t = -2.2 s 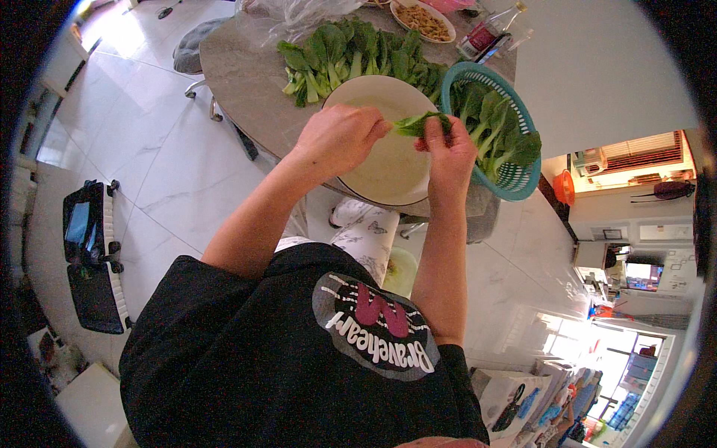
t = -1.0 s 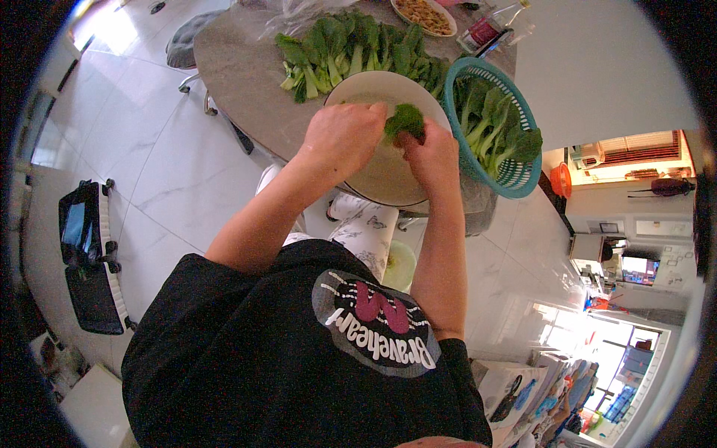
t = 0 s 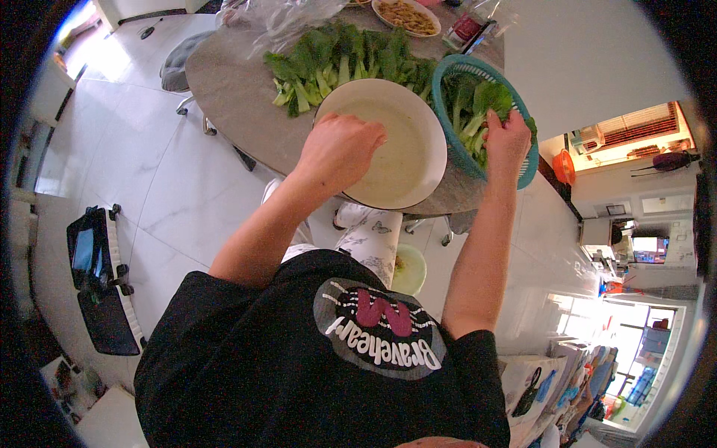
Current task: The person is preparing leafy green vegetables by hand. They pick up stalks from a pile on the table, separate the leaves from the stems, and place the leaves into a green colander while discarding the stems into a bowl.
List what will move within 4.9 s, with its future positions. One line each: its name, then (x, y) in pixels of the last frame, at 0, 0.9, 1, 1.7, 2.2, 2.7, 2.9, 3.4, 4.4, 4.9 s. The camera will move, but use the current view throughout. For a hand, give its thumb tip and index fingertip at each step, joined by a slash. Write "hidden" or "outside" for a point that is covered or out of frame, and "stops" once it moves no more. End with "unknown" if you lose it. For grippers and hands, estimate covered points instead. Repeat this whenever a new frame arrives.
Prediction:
bok choy leaf: hidden (289, 70) (288, 70) (323, 48) (385, 92) (371, 101) (371, 97) (386, 120) (372, 123) (363, 107)
left hand: (373, 144)/(374, 137) (315, 85)/(312, 76) (312, 93)/(306, 85) (326, 80)/(307, 65) (378, 113)/(369, 65) (364, 111)/(352, 93) (379, 90)/(372, 48) (376, 126)/(371, 117) (359, 126)/(362, 121) (347, 102)/(354, 91)
right hand: (486, 111)/(494, 119) (373, 136)/(379, 121) (368, 137)/(373, 123) (374, 128)/(375, 126) (383, 141)/(385, 138) (383, 150)/(379, 148) (386, 140)/(383, 138) (405, 127)/(405, 128) (378, 142)/(370, 132) (403, 123)/(410, 123)

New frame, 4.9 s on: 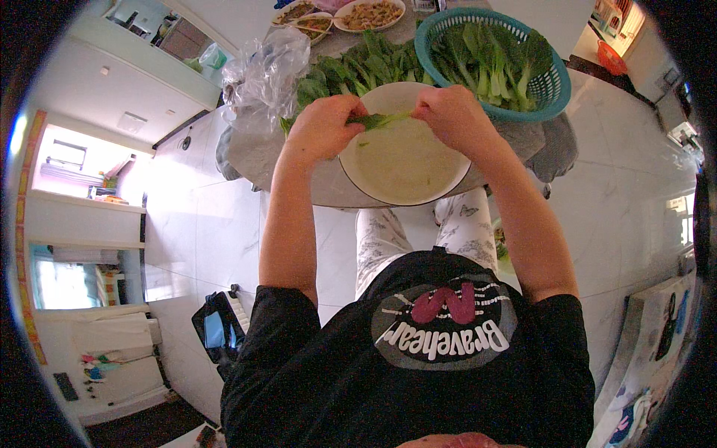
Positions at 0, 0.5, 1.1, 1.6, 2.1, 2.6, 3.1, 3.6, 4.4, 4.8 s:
bok choy leaf: (375, 120) (408, 126) (404, 139) (413, 125) (412, 122) (415, 136) (402, 126) (402, 123) (509, 33) (524, 59)
left hand: (359, 125)/(360, 112) (387, 125)/(394, 117) (383, 141)/(388, 135) (412, 121)/(416, 108) (405, 109)/(406, 107) (395, 132)/(394, 128) (390, 117)/(389, 110) (379, 108)/(375, 106) (370, 107)/(362, 90) (374, 107)/(360, 88)
right hand: (419, 113)/(425, 108) (421, 137)/(412, 114) (431, 142)/(426, 142) (449, 120)/(424, 116) (440, 126)/(428, 117) (442, 131)/(429, 130) (450, 115)/(444, 114) (453, 116)/(449, 112) (514, 56)/(518, 49) (517, 67)/(522, 56)

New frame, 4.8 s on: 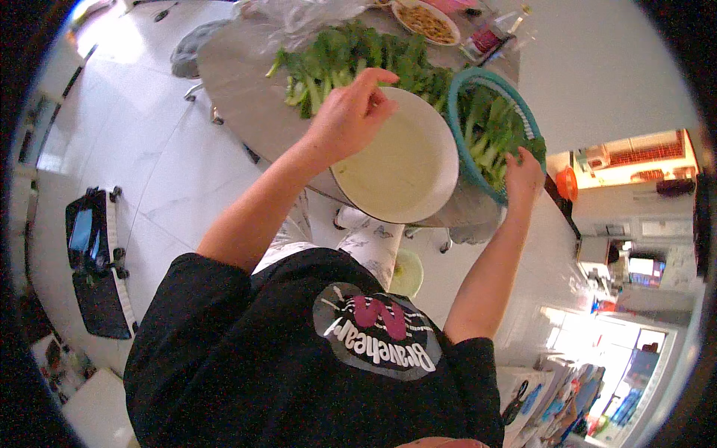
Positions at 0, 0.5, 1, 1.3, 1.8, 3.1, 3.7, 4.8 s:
bok choy leaf: hidden (314, 68) (313, 69) (329, 45) (420, 119) (393, 145) (408, 138) (384, 137)
left hand: (388, 104)/(390, 78) (334, 94)/(320, 79) (324, 92)/(314, 83) (333, 84)/(331, 74) (370, 149)/(370, 146) (368, 156)/(367, 151) (385, 150)/(385, 143) (384, 139)/(376, 121)
right hand: (508, 152)/(517, 146) (406, 146)/(408, 134) (396, 150)/(397, 143) (391, 161)/(388, 157) (401, 142)/(407, 144) (411, 156)/(406, 147) (417, 150)/(408, 128) (399, 152)/(402, 146)

